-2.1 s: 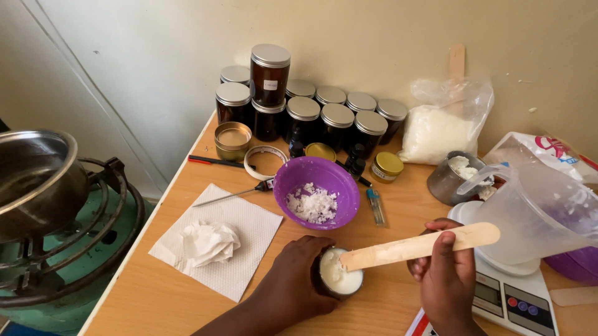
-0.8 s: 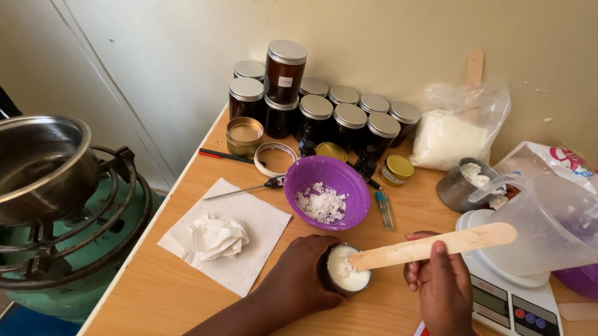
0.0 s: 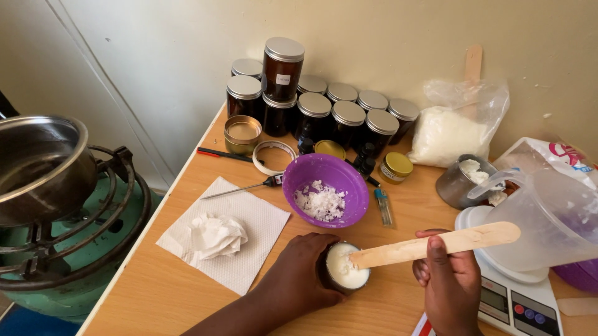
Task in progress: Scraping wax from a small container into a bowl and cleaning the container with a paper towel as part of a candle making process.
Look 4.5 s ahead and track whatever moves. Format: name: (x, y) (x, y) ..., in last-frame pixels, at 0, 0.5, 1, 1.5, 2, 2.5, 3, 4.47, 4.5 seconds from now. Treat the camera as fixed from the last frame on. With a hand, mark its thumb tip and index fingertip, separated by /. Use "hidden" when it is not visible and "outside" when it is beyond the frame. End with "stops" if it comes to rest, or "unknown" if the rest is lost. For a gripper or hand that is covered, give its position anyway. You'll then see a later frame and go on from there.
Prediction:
wide wooden stick with waxy tip: (435, 245) (436, 246) (424, 240) (421, 240) (424, 242) (429, 250) (428, 259) (415, 255) (417, 255)
crumpled white paper towel: (216, 236) (216, 236) (216, 236) (237, 225) (259, 214) (271, 208) (273, 205) (256, 204) (258, 202)
left hand: (344, 303)/(344, 246) (344, 303)/(346, 249) (295, 283)/(298, 253) (209, 231)/(217, 226) (254, 223)/(262, 214) (254, 186)/(257, 180) (253, 193)/(256, 191) (239, 183)/(251, 180) (238, 184)/(251, 181)
right hand: (437, 239)/(419, 237) (440, 240)/(419, 236) (448, 229)/(419, 223) (462, 230)/(417, 221) (455, 232)/(417, 219) (443, 251)/(430, 230) (454, 264)/(430, 251) (455, 246)/(414, 226) (454, 246)/(414, 227)

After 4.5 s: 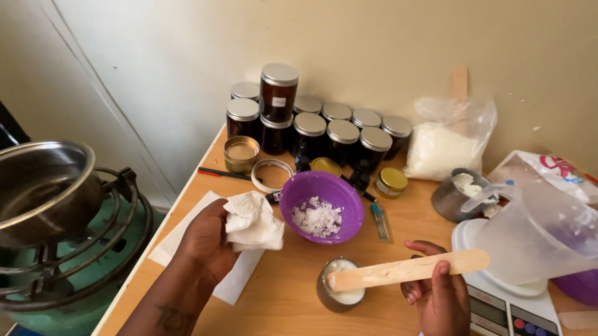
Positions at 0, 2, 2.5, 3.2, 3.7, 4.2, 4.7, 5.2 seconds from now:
wide wooden stick with waxy tip: (409, 271) (316, 267) (298, 265) (275, 204) (275, 211) (278, 208) (297, 213) (303, 222)
crumpled white paper towel: (253, 222) (219, 249) stops
plain wide wooden stick: (579, 319) hidden hidden (429, 225) (356, 227) (358, 219) (393, 219) (393, 215)
left hand: (235, 204)/(248, 201) (340, 271)/(324, 258) (307, 258)/(319, 271) (273, 191)/(291, 234) (268, 209)/(278, 190) (260, 203)/(276, 192) (283, 202)/(296, 197) (300, 215)/(306, 199)

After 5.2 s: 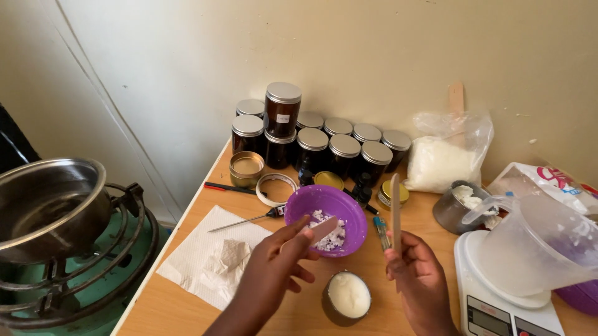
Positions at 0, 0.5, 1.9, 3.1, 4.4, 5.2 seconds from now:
wide wooden stick with waxy tip: (310, 238) (307, 240) (307, 221) (318, 237) (324, 238) (326, 242)
plain wide wooden stick: (396, 229) (371, 250) (349, 253) (358, 249) (366, 248) (350, 256)
left hand: (307, 232)/(311, 215) (309, 270)/(315, 277) (305, 240)/(312, 258) (318, 257)/(321, 271) (323, 257)/(321, 271) (324, 259)/(323, 275)
right hand: (389, 254)/(389, 235) (378, 266)/(362, 256) (352, 267)/(354, 255) (362, 251)/(373, 267) (365, 248)/(369, 258) (355, 260)/(363, 266)

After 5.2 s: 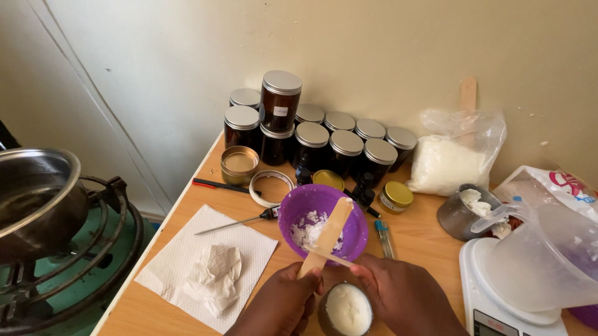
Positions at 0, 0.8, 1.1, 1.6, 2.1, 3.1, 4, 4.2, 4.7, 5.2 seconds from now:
wide wooden stick with waxy tip: (322, 250) (328, 249) (326, 248) (327, 247) (325, 248) (331, 250) (315, 234) (322, 235) (330, 240) (331, 243)
plain wide wooden stick: (348, 265) (359, 260) (342, 268) (356, 258) (360, 248) (347, 269) (372, 243) (362, 255) (357, 254) (362, 248)
left hand: (319, 269)/(318, 287) (324, 273)/(324, 295) (325, 272)/(325, 294) (323, 273)/(323, 295) (322, 270)/(323, 292) (325, 278)/(326, 296) (312, 266)/(314, 266) (315, 274)/(316, 273) (319, 270)/(327, 285) (322, 273)/(327, 286)
right hand: (353, 271)/(361, 277) (359, 263)/(370, 275) (344, 276)/(354, 275) (358, 261)/(369, 273) (367, 256)/(374, 263) (345, 272)/(350, 275) (384, 251)/(390, 273) (367, 261)/(373, 274) (361, 260)/(375, 273) (366, 255)/(374, 265)

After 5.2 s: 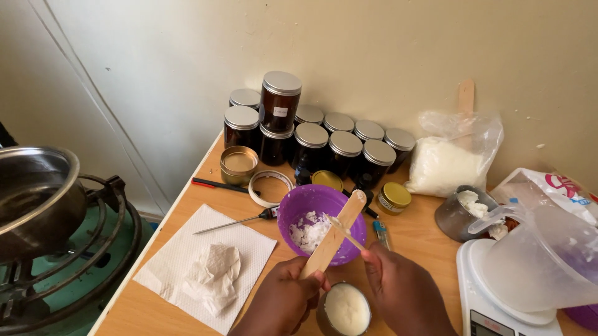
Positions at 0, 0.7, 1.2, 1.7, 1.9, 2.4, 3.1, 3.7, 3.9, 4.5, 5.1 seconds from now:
wide wooden stick with waxy tip: (330, 243) (329, 244) (330, 243) (329, 242) (335, 248) (328, 239) (322, 249) (318, 262) (317, 260) (322, 262) (323, 260)
plain wide wooden stick: (361, 248) (360, 245) (345, 269) (345, 257) (364, 241) (352, 254) (360, 243) (371, 235) (365, 242) (357, 240) (357, 236)
left hand: (321, 272)/(326, 286) (321, 274)/(326, 286) (321, 272)/(325, 285) (318, 272)/(323, 285) (326, 277)/(328, 292) (318, 268)/(323, 283) (317, 277)/(322, 292) (321, 278)/(332, 280) (320, 283)/(328, 282) (317, 275)/(321, 302) (317, 276)/(320, 301)
right hand: (365, 255)/(373, 265) (365, 252)/(370, 264) (343, 272)/(345, 275) (348, 262)/(352, 273) (369, 246)/(376, 263) (358, 262)/(365, 275) (366, 249)/(373, 266) (380, 241)/(379, 261) (373, 246)/(377, 266) (362, 244)/(364, 257) (364, 241)/(365, 257)

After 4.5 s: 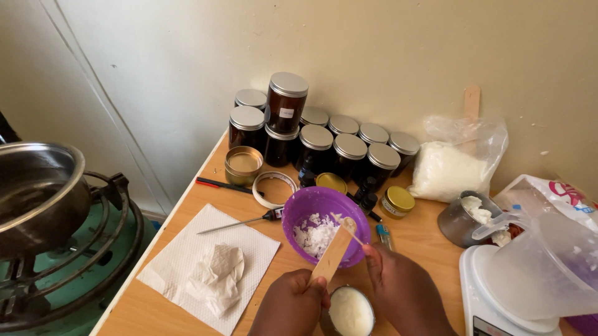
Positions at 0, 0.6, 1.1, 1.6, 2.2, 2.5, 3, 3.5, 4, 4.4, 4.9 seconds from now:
wide wooden stick with waxy tip: (326, 265) (327, 263) (324, 258) (320, 262) (321, 264) (322, 267) (312, 249) (323, 255) (324, 251) (327, 254) (326, 259)
plain wide wooden stick: (361, 244) (361, 239) (355, 252) (360, 236) (358, 240) (358, 241) (374, 233) (354, 250) (358, 242) (351, 256) (354, 240)
left hand: (321, 278)/(325, 306) (321, 279)/(323, 304) (317, 275)/(318, 303) (314, 276)/(317, 303) (315, 275)/(318, 303) (318, 279)/(321, 305) (298, 261)/(302, 286) (324, 280)/(318, 286) (319, 268)/(314, 295) (320, 272)/(314, 297) (322, 275)/(314, 300)
right hand: (366, 248)/(367, 261) (369, 245)/(368, 261) (359, 256)/(366, 276) (365, 240)/(367, 253) (362, 244)/(367, 263) (363, 247)/(371, 263) (383, 240)/(383, 259) (357, 258)/(368, 275) (364, 248)/(366, 262) (355, 260)/(357, 277) (360, 245)/(357, 255)

